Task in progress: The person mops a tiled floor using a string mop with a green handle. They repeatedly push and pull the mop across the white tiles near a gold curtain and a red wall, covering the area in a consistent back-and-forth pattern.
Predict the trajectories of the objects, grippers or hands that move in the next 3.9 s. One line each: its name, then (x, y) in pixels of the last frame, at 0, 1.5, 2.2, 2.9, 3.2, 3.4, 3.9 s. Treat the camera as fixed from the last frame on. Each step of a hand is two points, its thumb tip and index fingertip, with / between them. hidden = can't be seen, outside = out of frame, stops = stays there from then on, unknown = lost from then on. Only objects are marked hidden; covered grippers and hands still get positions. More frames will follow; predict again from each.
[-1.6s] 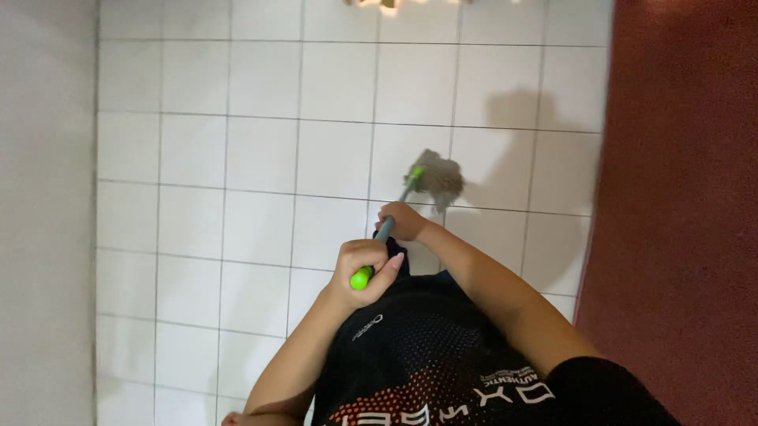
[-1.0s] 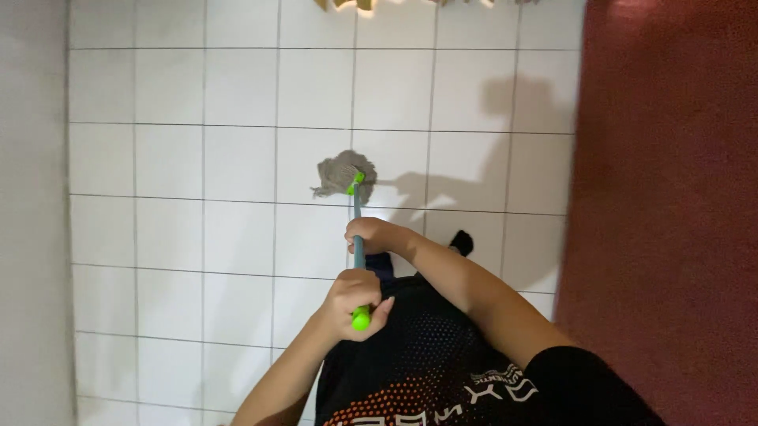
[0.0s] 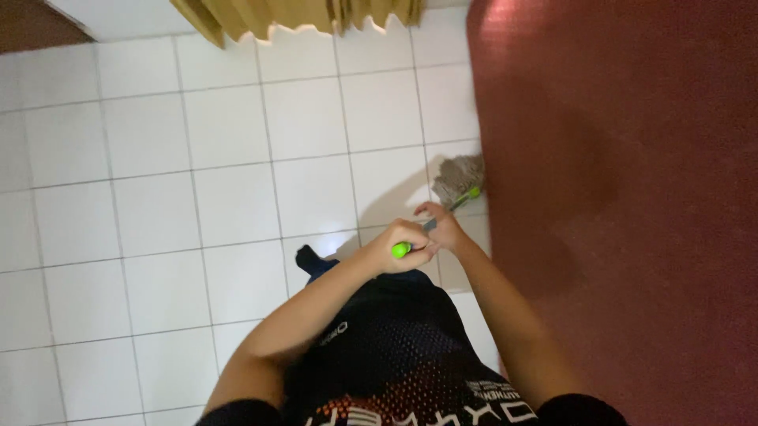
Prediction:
string mop with green-tipped handle: (469, 195) (394, 170) (466, 170) (270, 187) (284, 192) (329, 176) (476, 150)
left hand: (436, 248)/(407, 253) (422, 263)/(389, 279) (435, 232)/(407, 238) (334, 275)/(312, 298) (355, 297)/(330, 317) (383, 291)/(355, 306) (458, 253)/(430, 251)
right hand: (412, 232)/(414, 207) (375, 233)/(391, 226) (415, 198)/(417, 200) (278, 247)/(287, 238) (302, 256)/(311, 249) (331, 240)/(343, 235) (423, 196)/(434, 195)

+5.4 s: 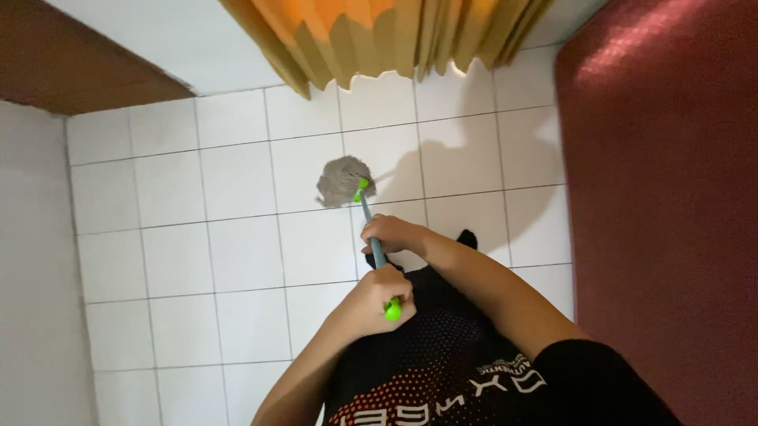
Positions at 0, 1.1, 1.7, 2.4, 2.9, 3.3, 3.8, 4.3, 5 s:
string mop with green-tipped handle: (361, 192) (529, 155) (349, 156) (403, 137) (544, 109) (513, 117) (364, 136) (361, 153) (546, 110)
left hand: (419, 298)/(396, 309) (498, 226)/(475, 225) (399, 254)/(382, 262) (510, 250)/(485, 248) (543, 230)/(521, 220) (507, 213)/(487, 211) (405, 231)/(389, 240) (427, 243)/(407, 254) (522, 192)/(499, 189)
right hand: (360, 256)/(373, 246) (473, 195)/(469, 192) (342, 218)/(348, 211) (417, 204)/(428, 195) (494, 173)/(504, 165) (457, 169)/(466, 160) (347, 205)/(353, 194) (366, 223)/(371, 210) (491, 167)/(493, 156)

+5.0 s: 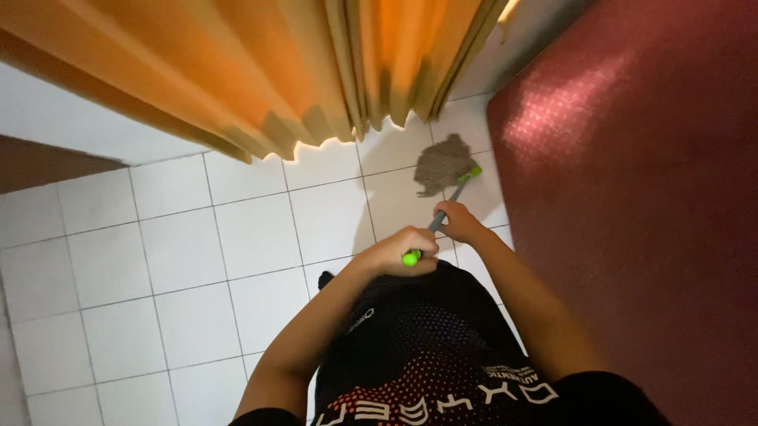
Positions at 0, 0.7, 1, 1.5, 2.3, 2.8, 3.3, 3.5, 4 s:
string mop with green-tipped handle: (465, 178) (397, 183) (288, 194) (283, 194) (484, 153) (457, 170) (307, 198) (273, 205) (342, 205)
left hand: (440, 263)/(420, 261) (341, 278)/(316, 290) (284, 310)/(260, 329) (322, 309)/(301, 322) (462, 269)/(444, 265) (414, 266)/(391, 269) (282, 302)/(267, 320) (278, 308)/(265, 325) (388, 316)/(365, 313)
right hand: (432, 226)/(433, 214) (339, 241)/(347, 241) (264, 266)/(283, 264) (287, 261)/(303, 258) (441, 215)/(452, 217) (401, 223)/(412, 223) (279, 264)/(292, 261) (264, 269)/(279, 265) (336, 260)/(351, 256)

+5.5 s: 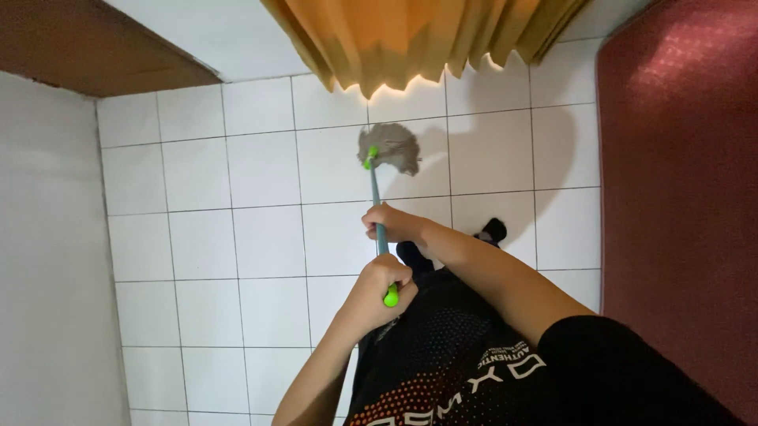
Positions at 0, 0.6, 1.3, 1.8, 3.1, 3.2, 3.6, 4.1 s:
string mop with green-tipped handle: (372, 161) (409, 167) (594, 138) (533, 165) (480, 182) (515, 177) (601, 172) (548, 183)
left hand: (410, 286)/(394, 294) (452, 296)/(432, 298) (581, 253)/(562, 238) (526, 280)/(501, 274) (525, 299)/(506, 292) (546, 287)/(524, 278) (573, 263)/(555, 253) (545, 283)/(521, 278)
right hand: (365, 233)/(375, 231) (402, 242)/(414, 235) (527, 201)/(538, 196) (474, 228)/(488, 223) (456, 243)/(473, 239) (478, 235)/(494, 232) (529, 218)/(545, 218) (483, 233)/(498, 232)

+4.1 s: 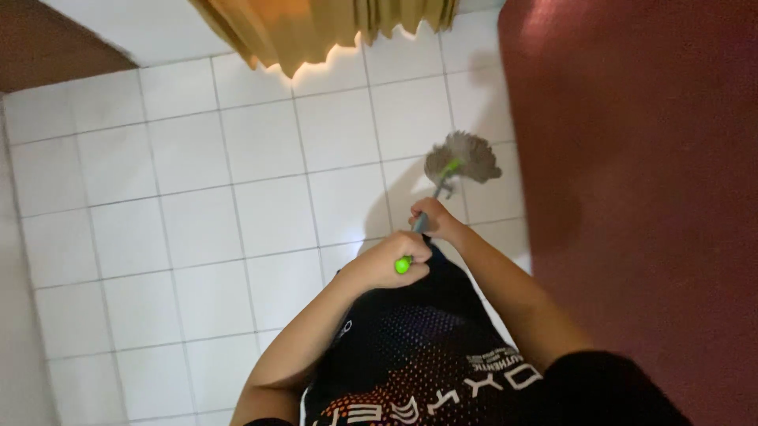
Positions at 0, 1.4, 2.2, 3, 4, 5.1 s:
string mop with green-tipped handle: (450, 172) (422, 166) (452, 192) (304, 226) (538, 183) (324, 224)
left hand: (429, 269)/(406, 267) (468, 258)/(451, 265) (362, 242)/(364, 277) (334, 333)/(326, 347) (522, 252)/(500, 262) (408, 286)/(396, 307)
right hand: (405, 221)/(419, 219) (416, 223)/(425, 222) (392, 236)/(402, 236) (295, 291)/(316, 279) (490, 232)/(495, 226) (345, 274)/(352, 270)

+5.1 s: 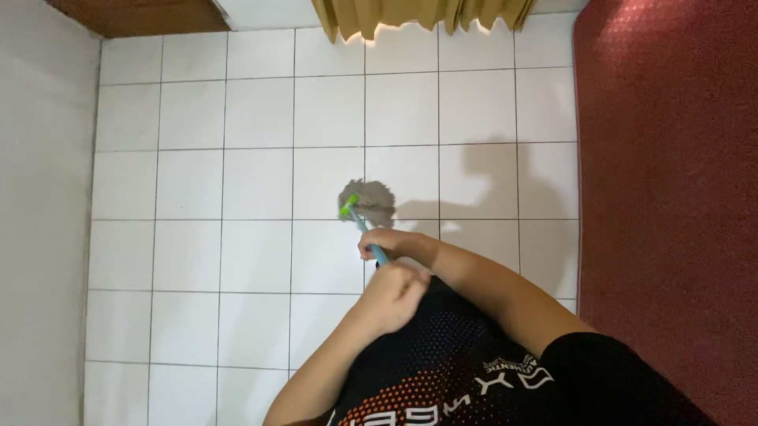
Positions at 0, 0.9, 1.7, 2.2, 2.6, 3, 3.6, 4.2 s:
string mop with green-tipped handle: (351, 207) (497, 168) (519, 174) (383, 175) (406, 189) (510, 164) (587, 179) (415, 153)
left hand: (426, 280)/(410, 299) (476, 248)/(472, 286) (495, 213)/(481, 251) (423, 242)/(419, 277) (495, 275)/(463, 288) (567, 223)/(538, 264) (526, 189)/(506, 231) (433, 250)/(403, 267)
right hand: (360, 262)/(368, 259) (453, 232)/(470, 231) (456, 208)/(462, 208) (364, 235)/(379, 229) (393, 241)/(412, 238) (475, 210)/(491, 215) (499, 205)/(511, 210) (369, 215)/(391, 214)

